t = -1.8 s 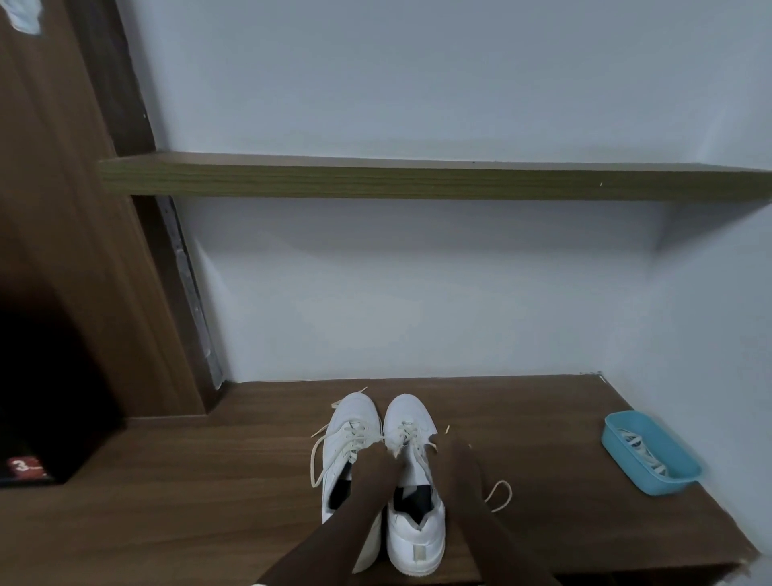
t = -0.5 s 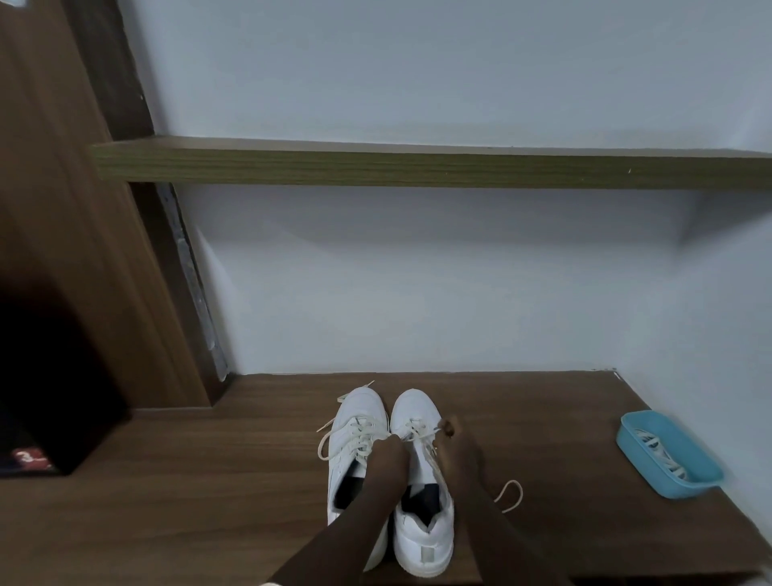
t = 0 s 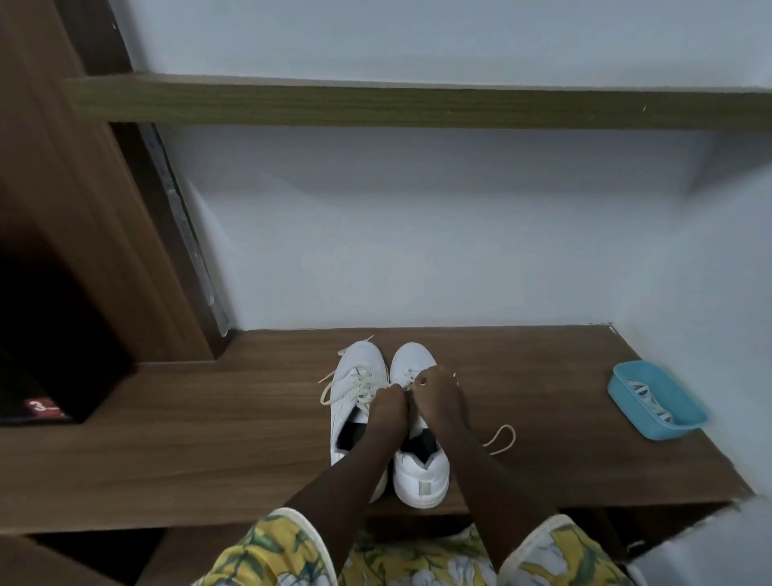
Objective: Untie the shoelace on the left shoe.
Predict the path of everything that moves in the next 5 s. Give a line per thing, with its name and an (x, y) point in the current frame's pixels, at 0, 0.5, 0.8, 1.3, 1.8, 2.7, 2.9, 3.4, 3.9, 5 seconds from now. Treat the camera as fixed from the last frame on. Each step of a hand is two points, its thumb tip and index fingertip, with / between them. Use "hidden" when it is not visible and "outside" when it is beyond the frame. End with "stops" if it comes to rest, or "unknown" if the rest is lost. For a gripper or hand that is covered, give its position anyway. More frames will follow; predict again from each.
cream shoelace: (425, 385) (436, 389) (425, 389) (439, 387) (428, 389) (436, 388) (436, 391) (438, 390) (441, 386) (437, 391)
left hand: (397, 395)/(397, 393) (392, 403)/(394, 395) (403, 408)/(399, 402) (400, 408)/(396, 393) (400, 404)/(401, 395) (396, 411)/(398, 398) (397, 413)/(398, 398) (404, 407)/(403, 396) (397, 414)/(397, 395) (400, 416)/(397, 398)
right hand: (423, 380)/(418, 384) (453, 378)/(452, 373) (422, 384)/(418, 380) (463, 386)/(463, 383) (427, 383)/(428, 376) (455, 385)/(449, 394) (458, 391)/(460, 395) (415, 395)/(413, 393) (467, 383)/(468, 383) (451, 387)/(446, 387)

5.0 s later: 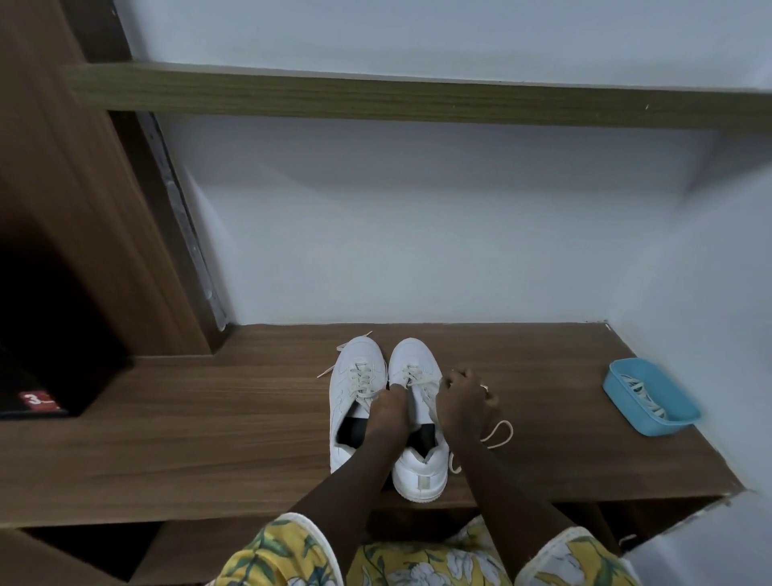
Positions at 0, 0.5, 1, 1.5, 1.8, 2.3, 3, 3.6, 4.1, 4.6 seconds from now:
cream shoelace: (437, 387) (448, 389) (443, 394) (443, 393) (445, 389) (440, 387) (437, 388) (437, 388) (438, 388) (417, 380)
left hand: (400, 411)/(396, 393) (401, 408)/(396, 391) (407, 385)/(407, 368) (410, 388)/(409, 387) (418, 371)/(414, 371) (401, 376)/(406, 385) (399, 372)/(400, 382) (411, 369)/(413, 366) (406, 375)/(407, 380) (362, 358)/(359, 347)
right hand: (451, 382)/(445, 382) (468, 381)/(474, 390) (417, 388)/(432, 406) (417, 410)/(430, 399) (436, 399)/(446, 363) (436, 403)/(440, 378) (437, 401)/(442, 377) (438, 402)/(444, 376) (441, 408)/(448, 380) (439, 408)/(442, 393)

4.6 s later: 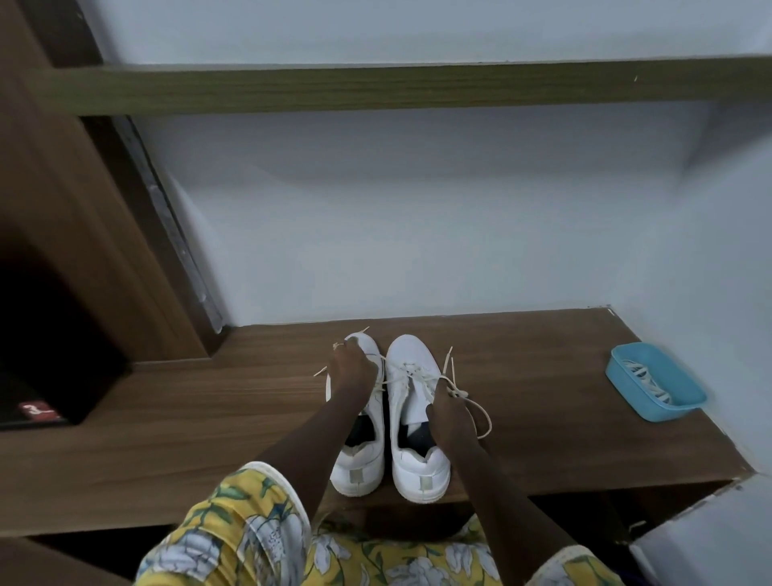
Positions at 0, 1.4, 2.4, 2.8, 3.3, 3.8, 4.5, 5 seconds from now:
cream shoelace: (413, 375) (411, 376) (429, 383) (421, 381) (406, 375) (423, 381) (412, 378) (406, 374)
left hand: (356, 355)/(353, 344) (360, 362)/(361, 360) (408, 374)/(407, 385) (393, 376)/(394, 389) (348, 355)/(349, 362) (416, 371)/(414, 372) (389, 365)/(385, 366) (371, 353)/(366, 339)
right hand: (436, 402)/(439, 386) (440, 402)/(451, 368) (431, 402)/(431, 380) (434, 401)/(432, 386) stops

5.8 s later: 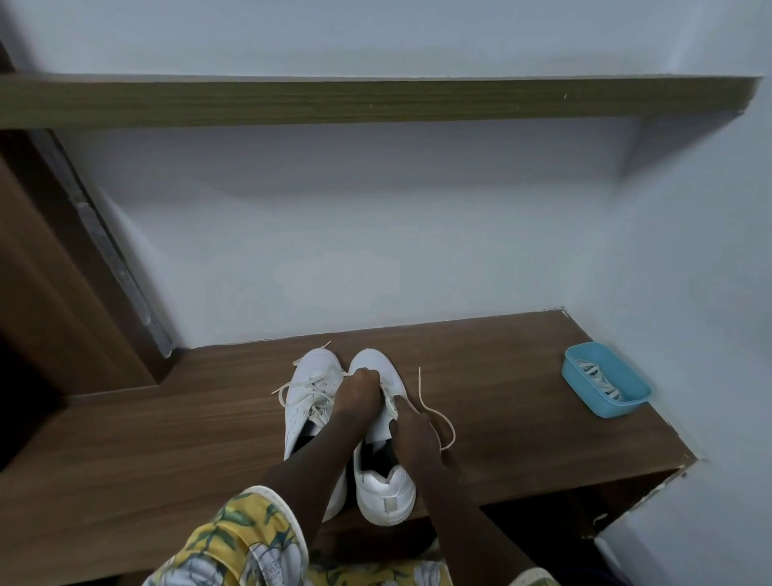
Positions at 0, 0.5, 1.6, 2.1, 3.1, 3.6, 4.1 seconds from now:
cream shoelace: (379, 394) (370, 388) (358, 388) (370, 389) (371, 386) (372, 389) (361, 387)
left hand: (366, 379)/(368, 382) (352, 383)/(351, 372) (325, 373)/(322, 367) (366, 379)/(364, 384) (370, 380)/(370, 375) (364, 383)/(364, 392) (329, 374)/(330, 375)

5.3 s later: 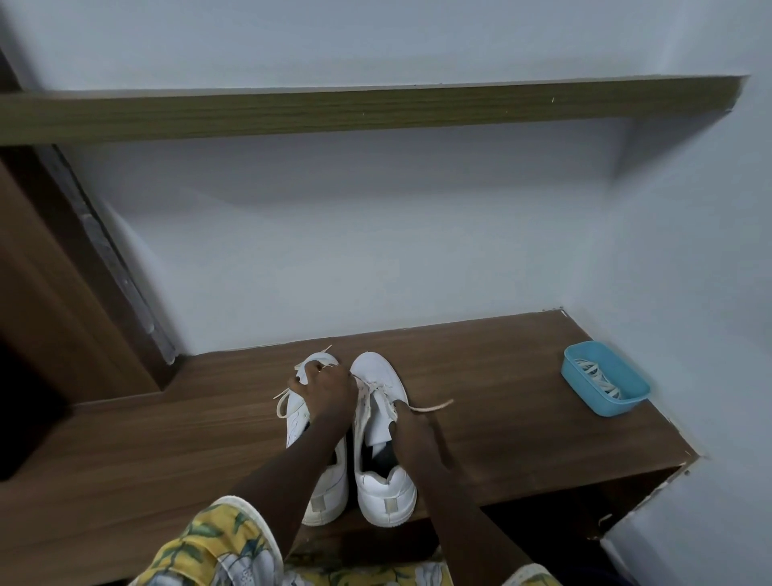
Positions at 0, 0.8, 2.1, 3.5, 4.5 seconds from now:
cream shoelace: (363, 388) (370, 391) (343, 389) (351, 390) (358, 392)
left hand: (340, 377)/(345, 384) (362, 387)/(366, 389) (292, 381)/(289, 380) (363, 394)/(357, 404) (349, 399)/(352, 399)
right hand: (393, 420)/(392, 409) (397, 415)/(394, 403) (395, 419)/(393, 405) (371, 407)/(380, 401) (388, 383)/(385, 387)

